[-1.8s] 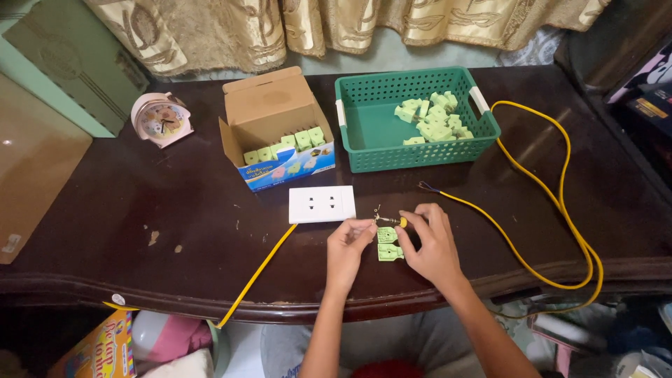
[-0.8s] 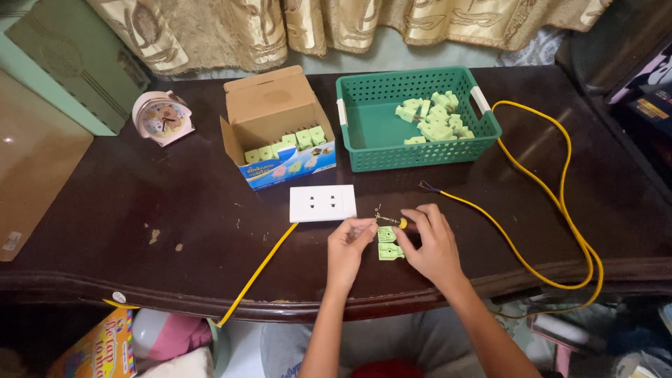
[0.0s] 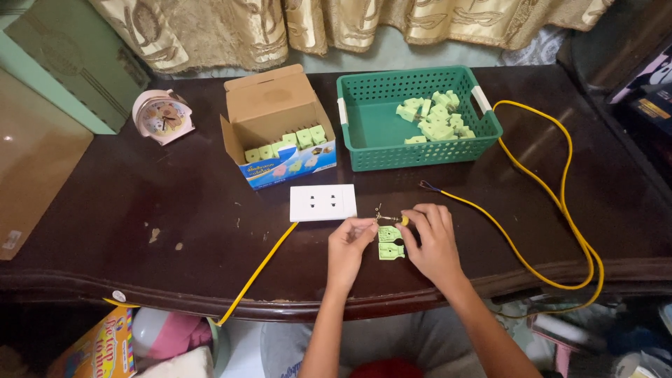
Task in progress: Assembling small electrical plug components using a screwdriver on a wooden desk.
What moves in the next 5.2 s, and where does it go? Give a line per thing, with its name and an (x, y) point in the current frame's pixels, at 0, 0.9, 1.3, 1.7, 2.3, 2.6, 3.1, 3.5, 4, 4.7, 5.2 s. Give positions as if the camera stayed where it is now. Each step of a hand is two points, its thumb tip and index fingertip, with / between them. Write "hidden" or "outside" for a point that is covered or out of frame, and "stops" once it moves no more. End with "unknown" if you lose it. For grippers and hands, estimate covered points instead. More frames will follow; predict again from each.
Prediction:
maroon and yellow screwdriver: (405, 220) (405, 222) (405, 222) (406, 222) (404, 221) (405, 219) (406, 225) (405, 222) (408, 222) (473, 178) (474, 181)
right hand: (398, 226)/(403, 215) (398, 227)/(403, 217) (397, 227)/(403, 216) (398, 227)/(403, 219) (397, 228)/(402, 215) (400, 225)/(403, 214) (400, 228)/(405, 223) (397, 227)/(403, 217) (400, 226)/(402, 214) (465, 179)/(468, 172) (451, 199)/(457, 199)

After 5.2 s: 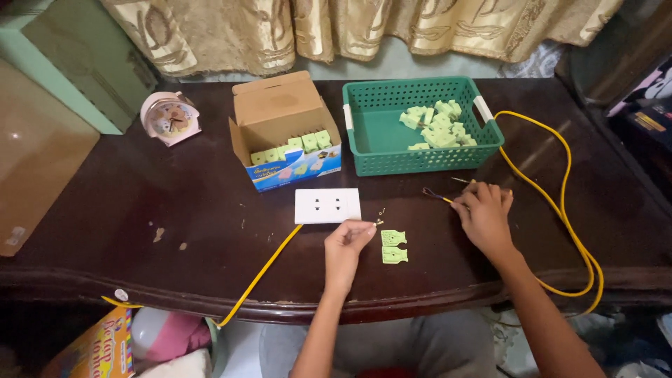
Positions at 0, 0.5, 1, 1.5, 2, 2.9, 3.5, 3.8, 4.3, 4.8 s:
yellow electrical cable: (562, 210) (553, 211) (544, 213) (544, 213) (545, 213) (549, 210) stops
brass plug prong: (377, 223) (378, 222) (380, 221) (379, 223) (377, 229) (378, 233) stops
left hand: (374, 229)/(372, 224) (374, 228)/(370, 216) (376, 225)/(372, 210) (375, 229)/(371, 214) (372, 231)/(372, 221) (370, 235)/(367, 232) (373, 233)/(375, 226) (375, 233)/(379, 231) stops
right hand: (453, 204)/(459, 204) (427, 218)/(425, 214) (416, 228)/(415, 226) (417, 230)/(417, 229) (419, 232)/(419, 230) (421, 239)/(420, 239) (421, 246)/(417, 245) (421, 243)/(419, 242) stops

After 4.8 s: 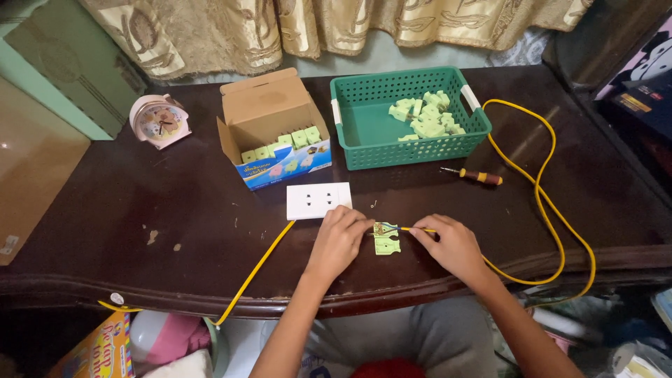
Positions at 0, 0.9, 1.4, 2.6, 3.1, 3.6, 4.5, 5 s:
light green plug casing half: (385, 229) (385, 229) (385, 229) (390, 231) (400, 212) (390, 209) (382, 204) (384, 200)
light green plug casing half: (386, 247) (386, 247) (388, 246) (390, 228) (400, 210) (390, 207) (382, 202) (384, 198)
brass plug prong: (376, 226) (373, 225) (373, 225) hidden (386, 203) (380, 198) (373, 189) (378, 185)
left hand: (366, 227)/(373, 228) (376, 242)/(372, 240) (387, 255)/(381, 250) (384, 234)/(385, 223) (378, 218)/(371, 207) (377, 220)/(371, 227) (385, 223)/(384, 209) (392, 225)/(382, 203)
right hand: (415, 232)/(415, 232) (414, 231)/(414, 233) (412, 233)/(414, 232) (397, 246)/(391, 225) (401, 220)/(405, 213) (393, 215)/(394, 210) (392, 210)/(382, 204) (389, 208)/(384, 199)

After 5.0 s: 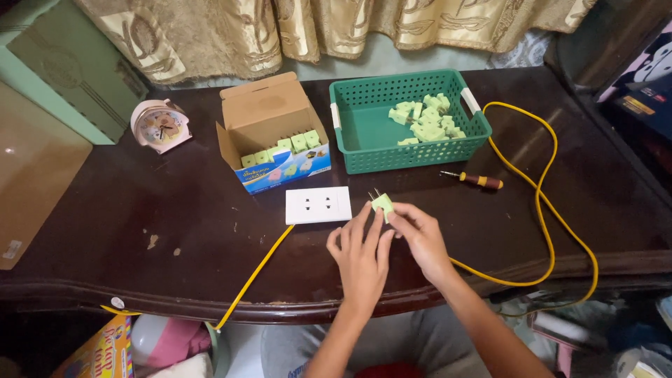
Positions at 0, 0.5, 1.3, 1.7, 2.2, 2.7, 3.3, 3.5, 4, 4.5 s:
maroon and yellow screwdriver: (476, 180) (476, 180) (476, 180) (476, 180) (476, 180) (466, 185) (398, 218) (394, 216) (393, 219) (390, 220)
yellow electrical cable: (538, 192) (534, 192) (533, 191) (532, 189) (531, 190) (528, 191) stops
light green plug casing half: (383, 207) (366, 207) (360, 209) (372, 207) (373, 206) (371, 208) (369, 209) (368, 209) (368, 210) (366, 215)
light green plug casing half: (383, 205) (363, 206) (360, 209) (372, 206) (374, 206) (371, 208) (369, 209) (369, 209) stops
brass plug prong: (377, 192) (361, 193) (355, 194) (370, 192) (370, 190) (367, 193) (363, 194) (362, 195) (367, 195) (366, 201)
left hand: (391, 232)/(381, 211) (369, 214)/(363, 205) (358, 214)/(359, 206) (371, 214)/(375, 208) (371, 211)/(375, 206) (368, 214)/(372, 210) (368, 216)/(369, 209) (367, 216)/(368, 210) (369, 217)/(369, 209) (366, 225)/(365, 218)
right hand: (388, 215)/(384, 205) (386, 212)/(379, 202) (368, 201)/(370, 199) (376, 213)/(373, 209) (380, 225)/(375, 206) (460, 189)/(468, 180) (393, 227)/(402, 214) (389, 223)/(398, 216) (390, 208)/(392, 206) (386, 211)/(397, 223)

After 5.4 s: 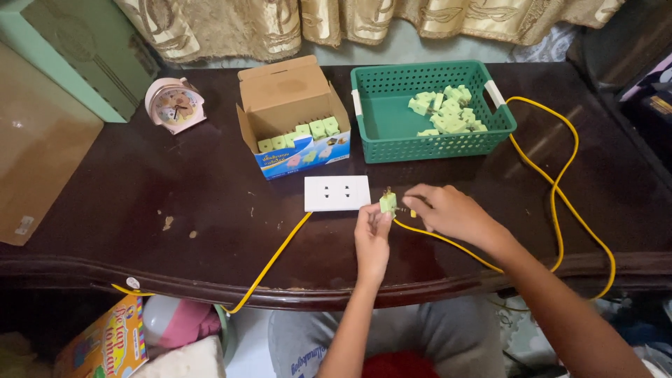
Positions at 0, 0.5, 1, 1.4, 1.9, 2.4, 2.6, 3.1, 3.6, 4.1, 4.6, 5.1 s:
maroon and yellow screwdriver: (419, 214) (419, 210) (419, 213) (419, 210) (421, 213) (424, 224) (425, 227) (414, 223) (417, 236) (455, 193) (465, 196) (465, 196)
yellow electrical cable: (553, 189) (554, 189) (555, 190) (555, 189) (557, 190) (557, 187) (556, 188) (557, 189) (555, 187) (554, 189) (558, 189) (528, 171)
light green plug casing half: (387, 204) (387, 203) (388, 203) (386, 203) (387, 203) (388, 204) (389, 204) (387, 204) (385, 201) (378, 202) (380, 195) (357, 176)
light green plug casing half: (390, 204) (389, 203) (389, 203) (387, 203) (389, 203) (390, 205) (391, 205) (388, 205) (387, 202) (380, 202) (380, 194) (357, 176)
brass plug prong: (390, 190) (389, 190) (389, 190) (387, 189) (389, 190) (393, 192) (395, 192) (391, 192) (389, 188) (375, 191) (363, 193) hidden
left hand: (386, 214)/(386, 208) (387, 213)/(386, 207) (386, 214)/(385, 206) (387, 213)/(386, 205) (386, 214)/(386, 206) (387, 214)/(387, 207) (387, 215)/(388, 207) (383, 215)/(385, 205) (383, 214)/(381, 204) (385, 211)/(376, 195) (388, 204)/(371, 178) (360, 211)/(307, 180)
right hand: (410, 199)/(408, 200) (410, 205)/(420, 214) (402, 231)/(420, 207) (408, 211)/(419, 215) (399, 218)/(418, 206) (408, 206)/(411, 233) (408, 206)/(412, 234) (405, 219)/(404, 237) (403, 213)/(399, 235) (440, 195)/(445, 184) (398, 213)/(376, 214) (352, 181)/(356, 172)

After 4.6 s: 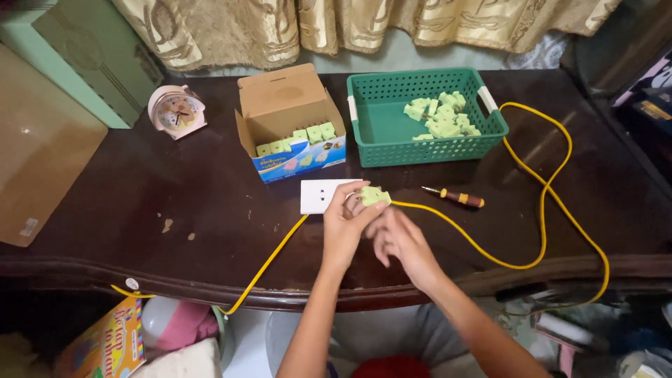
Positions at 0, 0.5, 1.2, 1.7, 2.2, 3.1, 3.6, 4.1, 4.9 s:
yellow electrical cable: (545, 189) (519, 173) (516, 171) (513, 175) (515, 173) stops
light green plug casing half: (375, 196) (354, 179) (346, 185) stops
light green plug casing half: (375, 195) (354, 179) (346, 185) stops
left hand: (382, 206)/(366, 180) (356, 213)/(304, 182) (353, 213)/(305, 184) (348, 216)/(304, 186) stops
right hand: (392, 214)/(371, 215) (348, 184)/(353, 175) (338, 193)/(345, 179) (334, 195)/(346, 181) stops

